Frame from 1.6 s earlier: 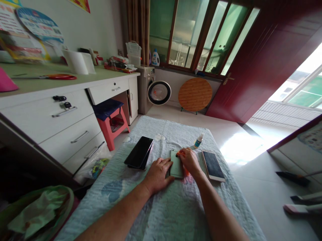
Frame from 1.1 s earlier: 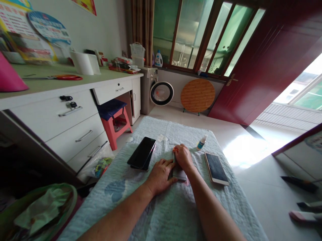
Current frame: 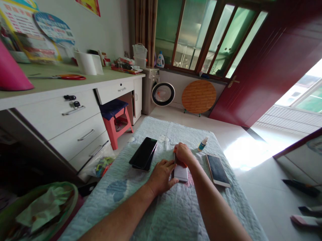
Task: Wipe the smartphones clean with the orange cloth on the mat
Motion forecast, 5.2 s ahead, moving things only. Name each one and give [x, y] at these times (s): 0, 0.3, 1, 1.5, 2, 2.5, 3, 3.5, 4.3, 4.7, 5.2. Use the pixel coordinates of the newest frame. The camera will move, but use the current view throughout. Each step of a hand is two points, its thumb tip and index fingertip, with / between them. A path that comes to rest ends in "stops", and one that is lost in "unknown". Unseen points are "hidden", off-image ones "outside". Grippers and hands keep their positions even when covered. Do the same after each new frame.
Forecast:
orange cloth: [180, 161] [182, 161] [184, 162] [185, 164] [186, 163] [186, 176] [191, 184] [182, 176] [188, 186] [177, 178] [181, 181]
left hand: [178, 181]/[178, 166] [179, 181]/[179, 167] [181, 181]/[179, 167] [180, 181]/[179, 167] [180, 181]/[178, 166] [178, 181]/[178, 165] [178, 181]/[178, 165] [178, 180]/[178, 165] [177, 180]/[178, 165] [176, 173]/[178, 165] [175, 173]/[178, 165]
right hand: [177, 151]/[175, 152] [180, 150]/[176, 151] [185, 159]/[184, 161] [185, 158]/[183, 160] [185, 158]/[184, 160] [186, 173]/[186, 178] [187, 178]/[187, 182] [184, 177]/[181, 180] [188, 180]/[185, 182] [179, 178]/[176, 182] [183, 181]/[181, 183]

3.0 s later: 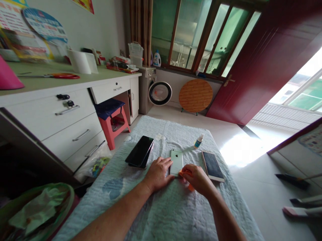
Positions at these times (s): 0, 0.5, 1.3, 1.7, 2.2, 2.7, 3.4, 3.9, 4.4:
orange cloth: [187, 179] [178, 173] [184, 182] [173, 175] [177, 177] [173, 176] [175, 176] [177, 177] [175, 175]
left hand: [174, 177]/[174, 163] [174, 177]/[174, 162] [173, 176]/[174, 162] [173, 170]/[175, 162] stops
right hand: [182, 174]/[182, 178] [180, 174]/[177, 177] [184, 176]/[181, 178] [175, 175]/[172, 178] [179, 177]/[177, 180] [175, 175]/[173, 178] [177, 176]/[175, 178] stops

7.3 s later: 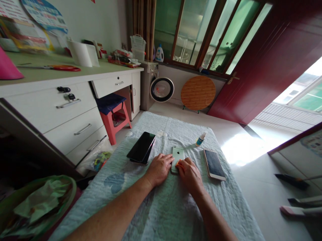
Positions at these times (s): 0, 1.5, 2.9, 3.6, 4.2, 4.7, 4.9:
orange cloth: [179, 165] [185, 160] [173, 162] [173, 149] [176, 151] [181, 150] [176, 147]
left hand: [171, 164]/[176, 159] [175, 174]/[176, 160] [175, 173]/[175, 155] [177, 174]/[177, 159] stops
right hand: [179, 166]/[177, 169] [183, 150]/[181, 152] [175, 164]/[171, 168] [174, 154]/[171, 155] [178, 156]/[173, 158] [181, 151]/[178, 153] [177, 152]/[173, 152]

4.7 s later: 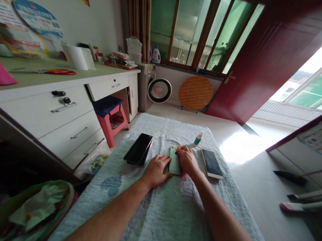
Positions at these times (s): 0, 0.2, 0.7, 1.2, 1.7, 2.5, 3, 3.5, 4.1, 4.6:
orange cloth: [179, 150] [174, 148] [179, 147] [171, 154] [180, 151] [170, 164] [178, 154] [173, 163] [176, 168] [175, 167]
right hand: [179, 152]/[175, 153] [174, 152]/[171, 153] [179, 151]/[176, 150] [174, 162]/[167, 159] [181, 156]/[177, 152] [172, 167]/[168, 171] [179, 158]/[175, 158] [176, 166]/[172, 171] [178, 167]/[173, 169] [179, 168]/[174, 170]

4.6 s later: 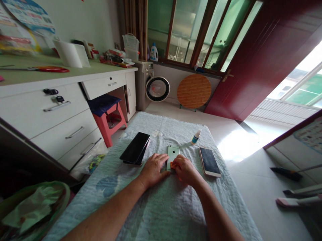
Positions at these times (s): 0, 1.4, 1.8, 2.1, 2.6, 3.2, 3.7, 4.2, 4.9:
orange cloth: [173, 166] [174, 168] [183, 174] [187, 175] [186, 177] [188, 180] [187, 167] [195, 162] [195, 162]
right hand: [177, 166]/[172, 169] [175, 167]/[170, 171] [180, 161]/[177, 165] [186, 158]/[182, 162] [182, 158]/[179, 159] [183, 164]/[182, 165] [182, 164]/[181, 164] [179, 162]/[176, 160] [179, 161]/[177, 155]

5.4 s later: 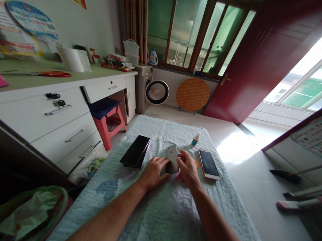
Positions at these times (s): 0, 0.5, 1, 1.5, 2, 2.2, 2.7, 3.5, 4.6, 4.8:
silver iPhone with black screen: [172, 159] [173, 157] [176, 157] [170, 159] [170, 159] [170, 160] [173, 157] [207, 154] [207, 159] [207, 159]
left hand: [173, 176]/[172, 161] [174, 179]/[174, 163] [167, 162]/[169, 155] [164, 162]/[169, 156] [162, 162]/[168, 155] [162, 162]/[167, 155] [161, 160]/[163, 148] [163, 164]/[166, 154] [164, 164]/[167, 156] [163, 164]/[167, 156]
right hand: [178, 158]/[178, 152] [178, 159]/[176, 153] [180, 161]/[175, 156] [170, 167]/[167, 160] [169, 167]/[173, 158] [170, 167]/[173, 157] [173, 165]/[178, 149] [205, 156]/[213, 148] [203, 160]/[212, 153] [202, 161]/[212, 154]

